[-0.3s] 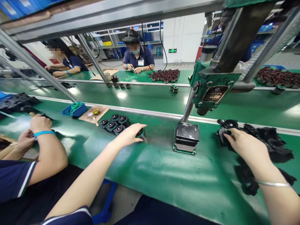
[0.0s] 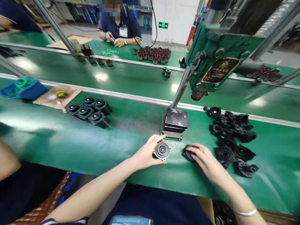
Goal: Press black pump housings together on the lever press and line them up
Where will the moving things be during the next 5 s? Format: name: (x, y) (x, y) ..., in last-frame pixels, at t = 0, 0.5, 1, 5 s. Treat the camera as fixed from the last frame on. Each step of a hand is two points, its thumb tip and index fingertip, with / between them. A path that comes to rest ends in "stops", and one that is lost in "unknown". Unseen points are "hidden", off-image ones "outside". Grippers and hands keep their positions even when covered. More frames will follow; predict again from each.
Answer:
black pump body with green seal: (162, 151) (172, 153) (168, 156) hidden
black pump cover with spout: (190, 153) (192, 146) (173, 149) hidden
left hand: (166, 163)/(166, 136) (174, 163)/(171, 143) (173, 161)/(170, 142) (155, 124)/(151, 100)
right hand: (194, 157)/(188, 150) (192, 149)/(194, 146) (174, 154)/(175, 147) unknown

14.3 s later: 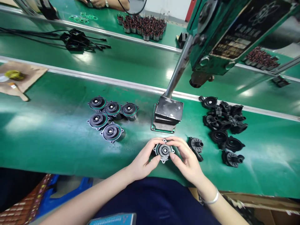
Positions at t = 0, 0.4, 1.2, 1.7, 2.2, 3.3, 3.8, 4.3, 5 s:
black pump body with green seal: (165, 150) (164, 151) (162, 151) (163, 151) (163, 152) (158, 153) (158, 152) (158, 152) (163, 151)
left hand: (161, 156)/(166, 145) (165, 163)/(162, 137) (159, 165)/(161, 152) (157, 161)/(162, 158) (156, 161)/(163, 161) (163, 161)/(160, 135) (163, 162)/(160, 135) (164, 162)/(161, 136) (166, 163)/(161, 137)
right hand: (171, 156)/(167, 146) (168, 159)/(165, 146) (187, 151)/(169, 142) (187, 149)/(172, 143) (190, 170)/(171, 158) (166, 158)/(159, 150) (162, 155)/(160, 147) (163, 155)/(161, 148) (185, 168)/(180, 150)

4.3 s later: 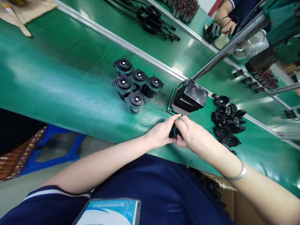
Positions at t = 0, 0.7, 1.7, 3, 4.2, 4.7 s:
black pump body with green seal: (175, 130) (179, 131) (179, 131) (202, 102) (219, 86) (255, 128)
black pump cover with spout: (205, 132) (205, 132) (204, 131) (216, 100) (233, 81) (269, 127)
left hand: (177, 140)/(182, 116) (178, 142)/(180, 118) (178, 140)/(180, 122) (201, 116)/(217, 93) (218, 100)/(225, 76) (217, 152)/(246, 114)
right hand: (181, 133)/(179, 127) (203, 146)/(199, 131) (205, 134)/(205, 127) unknown

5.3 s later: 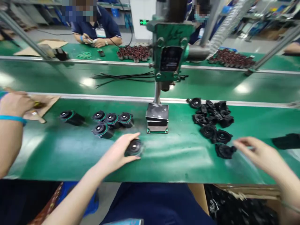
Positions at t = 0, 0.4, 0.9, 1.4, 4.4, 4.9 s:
black pump body with green seal: (134, 148) (157, 147) (153, 148) (152, 149) (155, 107) (183, 152)
black pump cover with spout: (225, 151) (200, 156) (159, 144) (157, 144) (164, 102) (196, 154)
steel press lever with red knob: (213, 16) hidden hidden hidden hidden (225, 1)
left hand: (137, 155)/(138, 134) (160, 158)/(155, 132) (161, 158)/(157, 138) (161, 157)/(157, 139) (166, 115)/(164, 95) (187, 171)/(184, 145)
right hand: (235, 143)/(239, 140) (200, 160)/(204, 154) (160, 148)/(163, 142) (158, 149)/(161, 142) unknown

